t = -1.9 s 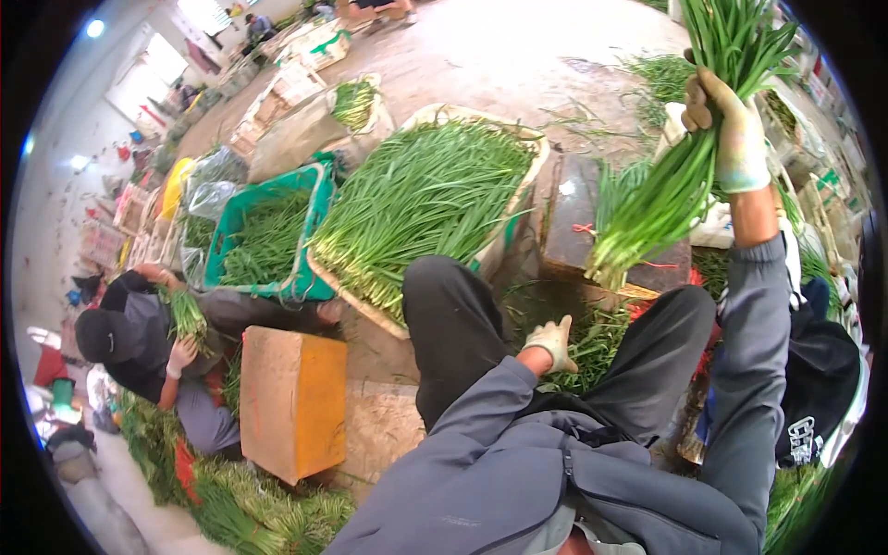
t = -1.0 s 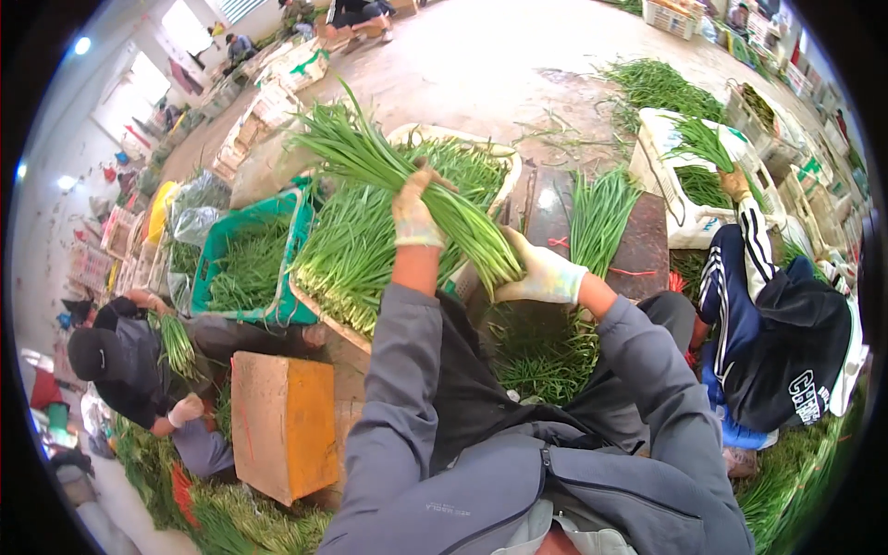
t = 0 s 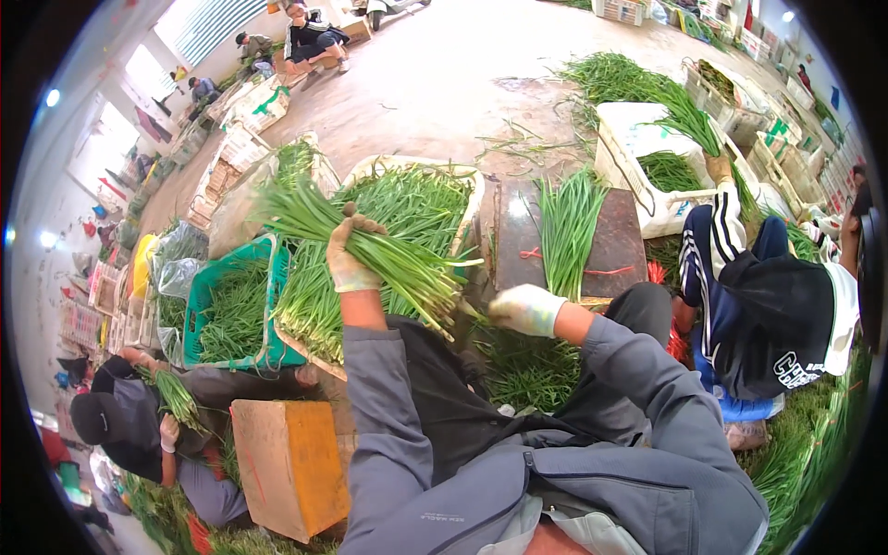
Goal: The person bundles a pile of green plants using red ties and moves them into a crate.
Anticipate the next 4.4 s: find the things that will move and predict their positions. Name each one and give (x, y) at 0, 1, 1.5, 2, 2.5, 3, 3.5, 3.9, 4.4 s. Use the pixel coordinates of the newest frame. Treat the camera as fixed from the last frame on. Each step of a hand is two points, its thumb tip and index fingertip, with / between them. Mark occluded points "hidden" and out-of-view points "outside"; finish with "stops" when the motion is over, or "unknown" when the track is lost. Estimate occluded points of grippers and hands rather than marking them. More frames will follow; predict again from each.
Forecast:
bunch of green chives: (368, 247) (357, 243) (356, 239) (359, 231) (365, 234) (355, 248) (366, 250) (364, 244) (359, 255)
left hand: (344, 222)/(348, 206) (340, 225)/(341, 212) (351, 221)/(350, 214) (362, 218)/(365, 213) (359, 220)/(372, 218) (329, 224)/(344, 224) (355, 230)/(371, 229) (365, 221)/(374, 222) (340, 230)/(352, 230)
right hand: (496, 319)/(493, 312) (471, 315)/(476, 289) (450, 297)/(457, 289) (482, 290)/(488, 261) (453, 277)/(465, 269) (498, 321)/(502, 320) (445, 276)/(457, 269) (466, 289)/(481, 290) (481, 289)/(485, 273)

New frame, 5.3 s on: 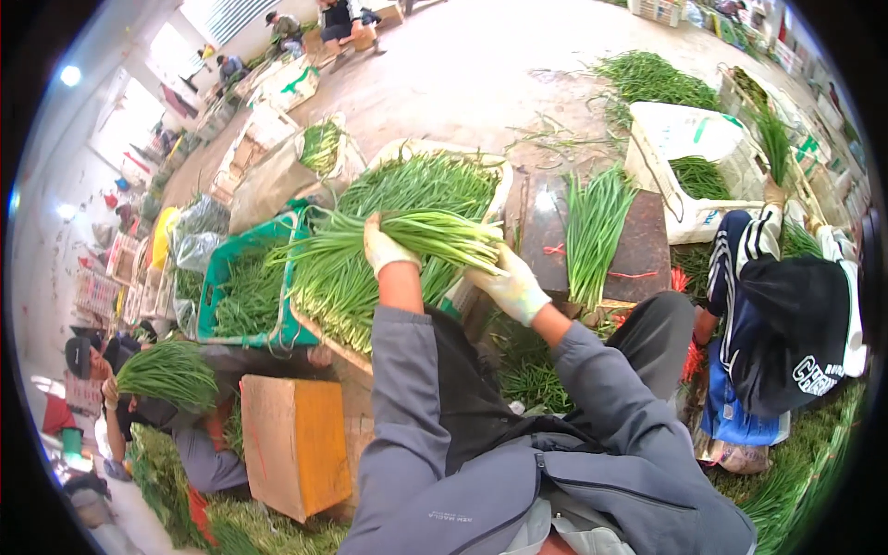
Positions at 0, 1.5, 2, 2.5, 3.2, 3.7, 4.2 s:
bunch of green chives: (391, 234) (372, 249) (382, 246) (381, 259) (380, 252) (376, 248) (382, 245)
left hand: (366, 215)/(382, 207) (343, 225)/(350, 205) (341, 228)/(349, 206) (344, 230)/(352, 208) (347, 229)/(357, 206) stops
right hand: (469, 275)/(474, 250) (515, 283)/(515, 279) (462, 292)/(443, 276) (460, 296)/(449, 283) (475, 282)/(463, 275) (488, 303)/(483, 301) (488, 312)/(486, 288)

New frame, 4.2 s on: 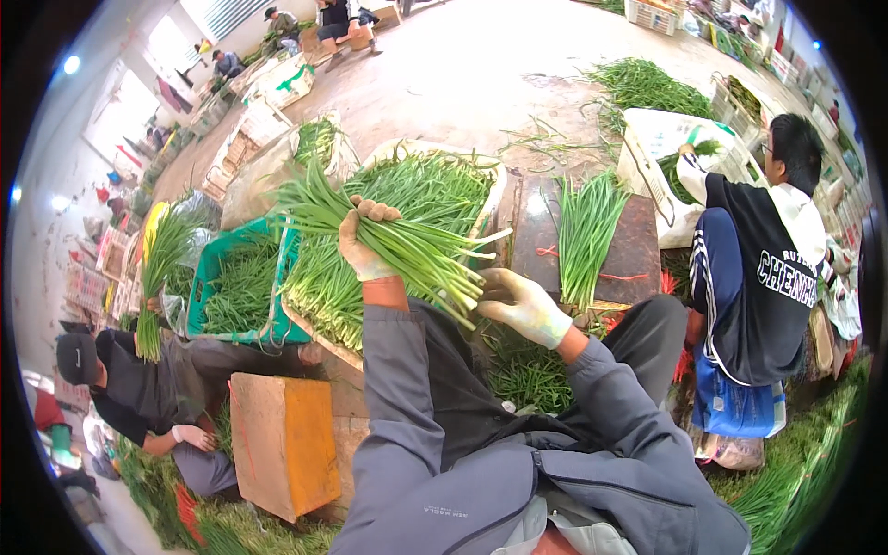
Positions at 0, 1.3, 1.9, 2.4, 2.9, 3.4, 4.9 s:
bunch of green chives: (382, 239) (381, 225) (367, 235) (357, 238) (363, 248) (403, 225) (447, 261)
left hand: (350, 216)/(353, 202) (359, 202)/(366, 201) (349, 211)/(360, 210) (347, 213)/(357, 212) (356, 218)/(364, 216) (420, 212)/(425, 213) (479, 292)/(486, 285)
right hand: (485, 308)/(483, 285) (480, 275)/(486, 262) (483, 272)/(484, 270) (521, 327)/(522, 323) (486, 294)/(500, 254) (461, 298)/(473, 244) (497, 293)/(494, 282)

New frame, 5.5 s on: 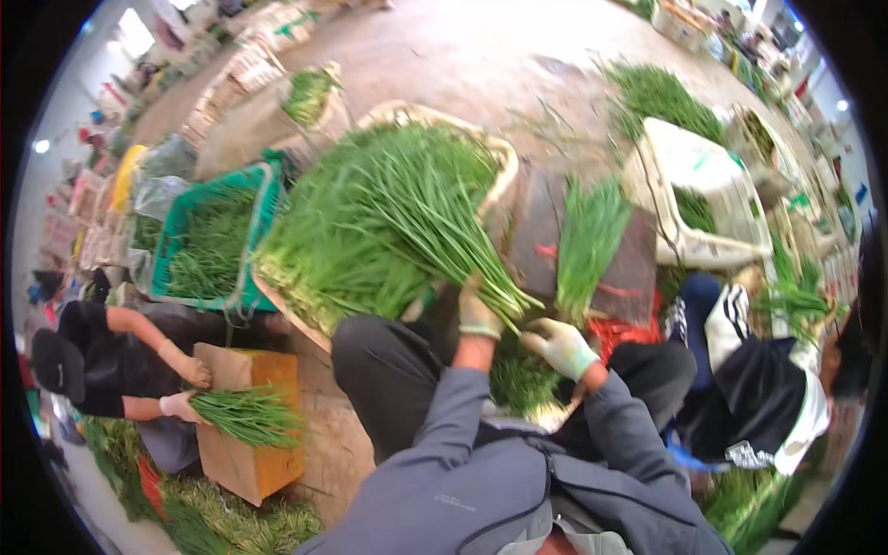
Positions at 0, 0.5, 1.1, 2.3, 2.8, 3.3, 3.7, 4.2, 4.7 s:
bunch of green chives: (444, 236) (452, 239) (453, 232) (463, 239) (444, 228) (443, 236) (455, 235) (430, 226) (427, 241)
left hand: (474, 270)/(493, 255) (436, 284)/(492, 242) (487, 287)/(498, 270) (499, 293)/(514, 269) (498, 279)/(506, 272) (490, 276)/(490, 259) (487, 280)/(501, 259) (470, 260)/(475, 253) (469, 256)/(470, 246)
right hand: (526, 336)/(530, 331) (530, 310)/(525, 321) (493, 268)/(492, 262) (487, 237)/(486, 232) (591, 226)/(590, 230) (557, 344)/(557, 322) (523, 298)/(527, 295) (513, 324)/(518, 326) (516, 279)/(537, 252)

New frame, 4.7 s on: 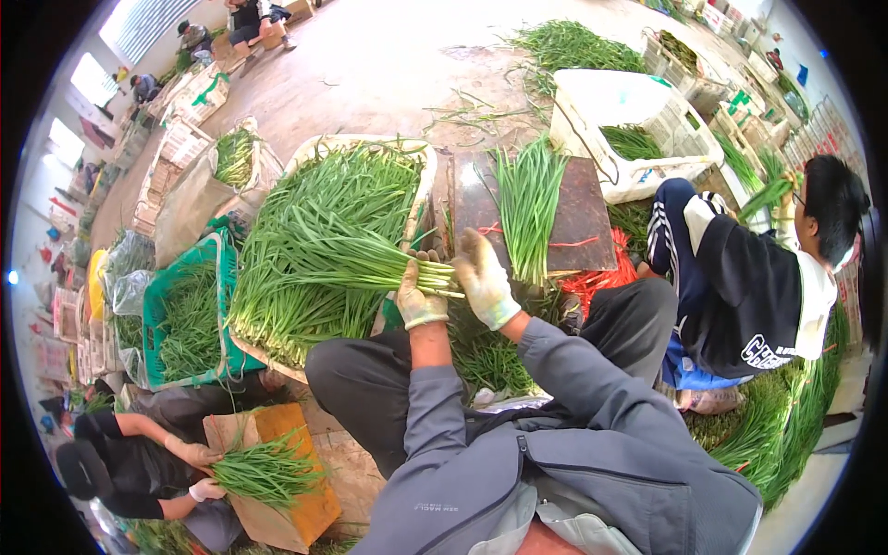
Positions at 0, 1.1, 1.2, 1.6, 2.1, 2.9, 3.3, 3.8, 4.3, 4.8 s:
bunch of green chives: (368, 261) (453, 187) (475, 196) (462, 245) (560, 197) (557, 207) stops
left hand: (410, 261)/(410, 251) (469, 283)/(474, 278) (447, 257)/(462, 250) (455, 215)/(460, 214) (503, 227)/(484, 218) (497, 229)/(481, 223) (471, 238)/(459, 222) (305, 336)/(269, 312) (305, 330)/(289, 320) (314, 337)/(278, 307)
right hand: (455, 267)/(468, 235) (443, 209)/(440, 197) (465, 225)/(460, 216) (480, 312)/(478, 284) (550, 226)/(569, 213) (589, 226)/(594, 224) (521, 319)/(511, 287) (504, 311)/(495, 280) (477, 296)/(466, 272) (381, 364)/(372, 345)

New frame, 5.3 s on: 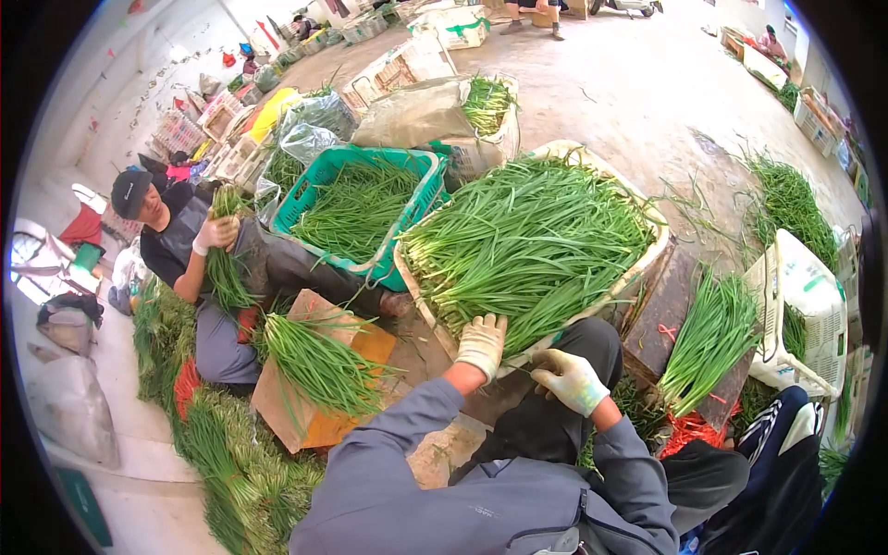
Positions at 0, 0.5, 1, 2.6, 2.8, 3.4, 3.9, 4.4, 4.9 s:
bunch of green chives: (541, 312) (544, 311) (556, 302) (631, 318) (623, 302) (580, 270) (591, 248) (570, 254) (579, 267)
left hand: (499, 341)/(500, 326) (494, 325)/(491, 294) (515, 372)/(506, 330) (624, 300)/(648, 294) (631, 289)/(638, 281) (566, 221)/(569, 207) (580, 215)/(575, 194) (560, 213)/(563, 191) (560, 218)/(570, 194)
right hand: (537, 376)/(536, 361) (541, 367)/(537, 357) (525, 310)/(517, 314) (631, 421)/(624, 374) (626, 411)/(624, 355) (677, 353)/(665, 348) (620, 343)/(631, 330) (636, 359)/(648, 326) (620, 415)/(628, 396)

